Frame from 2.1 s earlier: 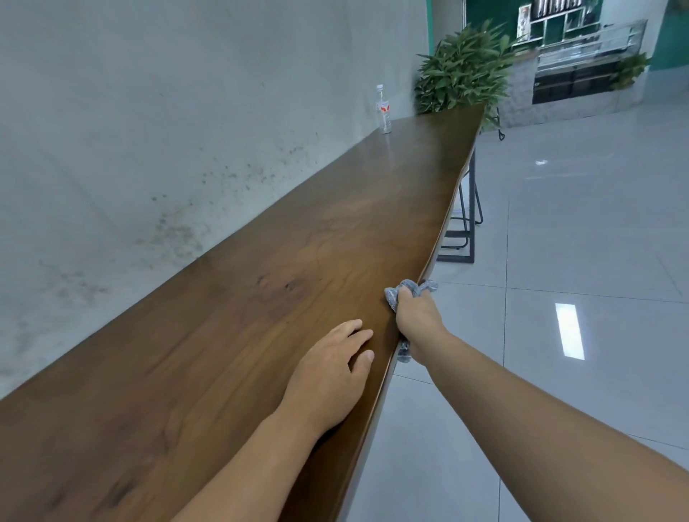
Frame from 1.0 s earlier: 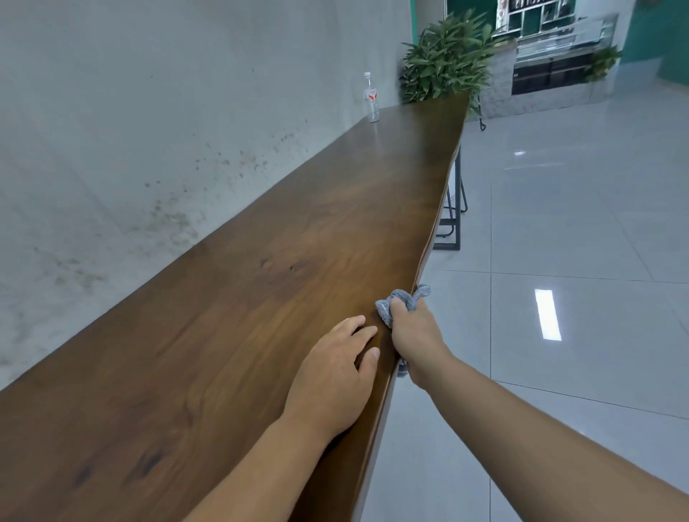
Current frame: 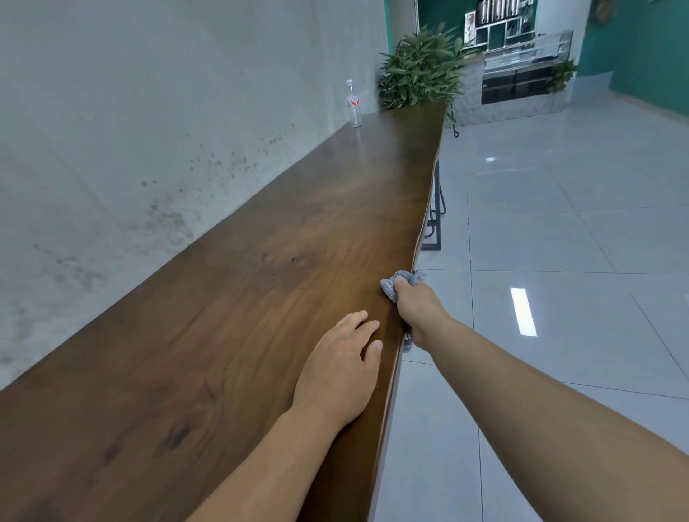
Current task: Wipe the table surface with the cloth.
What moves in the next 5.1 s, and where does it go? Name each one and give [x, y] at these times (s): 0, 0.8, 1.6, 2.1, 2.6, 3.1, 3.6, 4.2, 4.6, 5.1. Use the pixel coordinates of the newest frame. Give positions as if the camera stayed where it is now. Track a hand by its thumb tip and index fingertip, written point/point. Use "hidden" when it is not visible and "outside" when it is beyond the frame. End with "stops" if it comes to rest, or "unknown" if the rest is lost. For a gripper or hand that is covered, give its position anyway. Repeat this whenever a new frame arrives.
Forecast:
gray striped cloth: [397, 281] [395, 298] [391, 328] [393, 319] [387, 341] [380, 382] [381, 359] [377, 378] [363, 436] [357, 491]
left hand: [376, 333]/[377, 308] [367, 358]/[366, 326] [360, 382]/[360, 343] [357, 386]/[358, 347] [349, 404]/[351, 362] [343, 426]/[344, 377] [338, 433]/[343, 386] [323, 466]/[329, 417] [319, 494]/[323, 435] outside/[310, 467]
right hand: [400, 275]/[406, 281] [396, 295]/[396, 299] [392, 328]/[394, 322] [392, 317]/[394, 317] [387, 341]/[389, 339] [380, 383]/[383, 367] [382, 361]/[391, 352] [378, 386]/[398, 363] [356, 440]/[388, 403] [346, 497]/[364, 453]

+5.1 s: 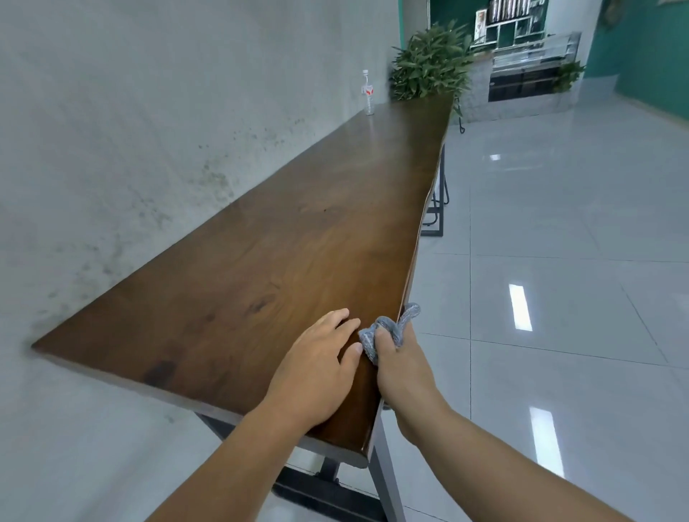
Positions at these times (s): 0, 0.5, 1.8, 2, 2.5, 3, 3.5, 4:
gray striped cloth: [388, 327] [386, 329] [325, 376] [287, 367] [256, 370] [237, 396] [208, 393] [208, 405]
left hand: [358, 337]/[358, 309] [352, 338]/[357, 312] [145, 423]/[170, 413] [156, 446]/[178, 435] [167, 450]/[195, 458] [177, 468]/[212, 461] [216, 462]/[248, 452] [242, 431]/[229, 446]
right hand: [382, 322]/[390, 312] [387, 327]/[384, 321] [328, 450]/[294, 409] [306, 480]/[265, 418] [268, 442]/[211, 395] [283, 477]/[289, 454] [229, 429]/[236, 426] [216, 423]/[228, 421]

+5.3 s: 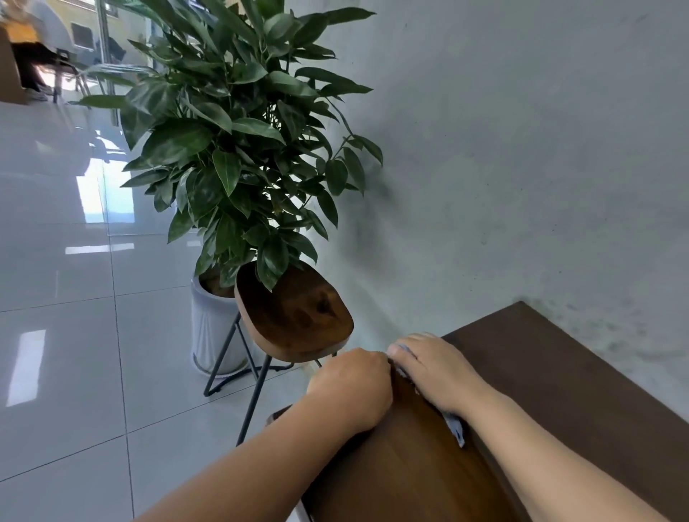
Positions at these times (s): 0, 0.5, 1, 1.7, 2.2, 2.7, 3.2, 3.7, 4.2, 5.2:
gray striped cloth: [453, 423] [464, 402] [467, 406] [484, 394] [480, 401] [489, 397] [497, 383] [500, 376] [507, 377] [509, 381]
left hand: [376, 369]/[376, 373] [398, 360]/[390, 372] [409, 353]/[404, 354] [419, 353]/[409, 356] [429, 349]/[421, 348] [435, 344]/[429, 345] [438, 341]/[427, 347] [450, 338]/[437, 345] [454, 333]/[444, 337] [461, 335]/[457, 338]
right hand: [392, 343]/[410, 373] [418, 331]/[432, 356] [416, 332]/[429, 358] [436, 324]/[448, 349] [429, 328]/[439, 354] [437, 324]/[446, 349] [454, 321]/[460, 342] [464, 317]/[474, 337] [462, 317]/[469, 338] [464, 316]/[468, 338]

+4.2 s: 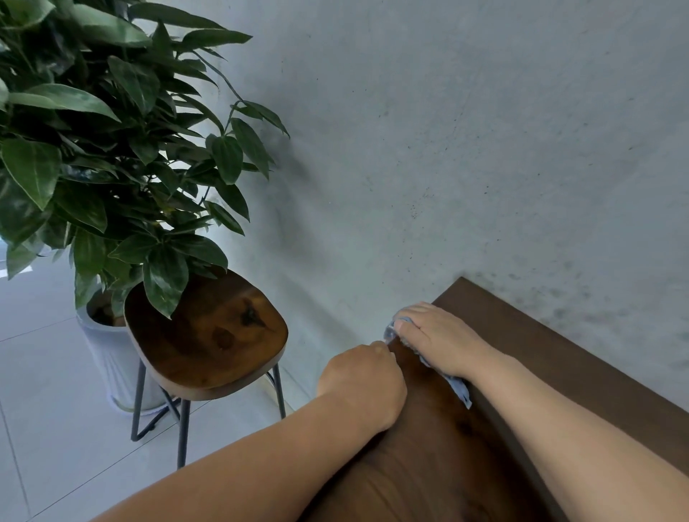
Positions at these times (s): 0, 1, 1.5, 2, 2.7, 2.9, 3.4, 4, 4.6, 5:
gray striped cloth: [458, 386] [460, 388] [463, 372] [464, 363] [468, 358] [470, 364] [472, 357] [476, 347] [477, 335] [473, 321]
left hand: [389, 350]/[379, 353] [399, 345]/[396, 346] [403, 336]/[397, 343] [409, 331]/[403, 335] [414, 327]/[409, 334] [418, 334]/[416, 331] [419, 329]/[417, 329] [429, 321]/[427, 319] [436, 313]/[433, 318] [439, 305]/[436, 314]
right hand: [398, 320]/[410, 343] [401, 316]/[409, 341] [413, 308]/[425, 332] [414, 302]/[425, 323] [418, 301]/[428, 321] [415, 303]/[420, 326] [418, 298]/[426, 319] [425, 294]/[435, 310] [435, 286]/[448, 299] [441, 278]/[452, 291]

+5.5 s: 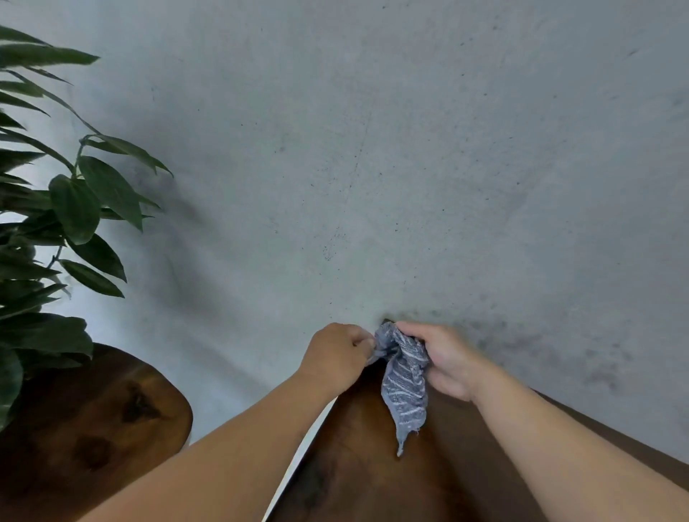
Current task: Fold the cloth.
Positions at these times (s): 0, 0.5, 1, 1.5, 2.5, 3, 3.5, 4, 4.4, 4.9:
gray striped cloth: [403, 377] [434, 338] [622, 418] hidden hidden hidden hidden hidden hidden hidden
left hand: [369, 338]/[375, 347] [415, 253]/[412, 275] outside/[634, 267] unknown
right hand: [391, 329]/[377, 342] [505, 280]/[485, 289] outside unknown

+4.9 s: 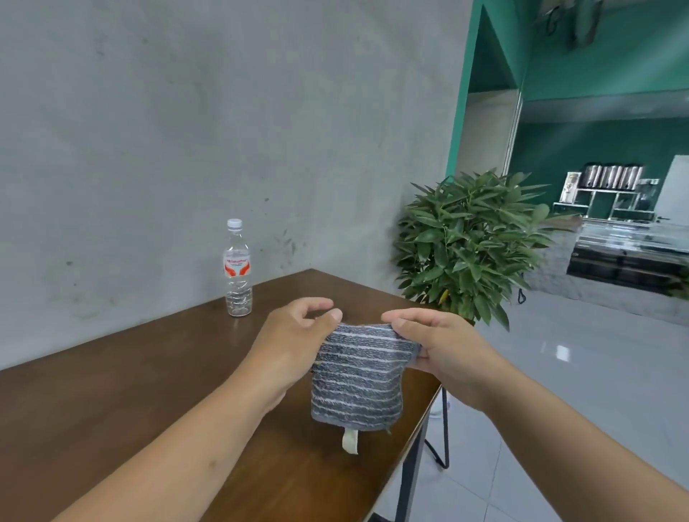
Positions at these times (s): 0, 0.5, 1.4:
gray striped cloth: [361, 375] [369, 324] [321, 329]
left hand: [341, 312]/[339, 302] [360, 298]/[360, 300] [291, 314]/[288, 315]
right hand: [394, 323]/[379, 322] [380, 310]/[375, 289] [314, 303]/[314, 305]

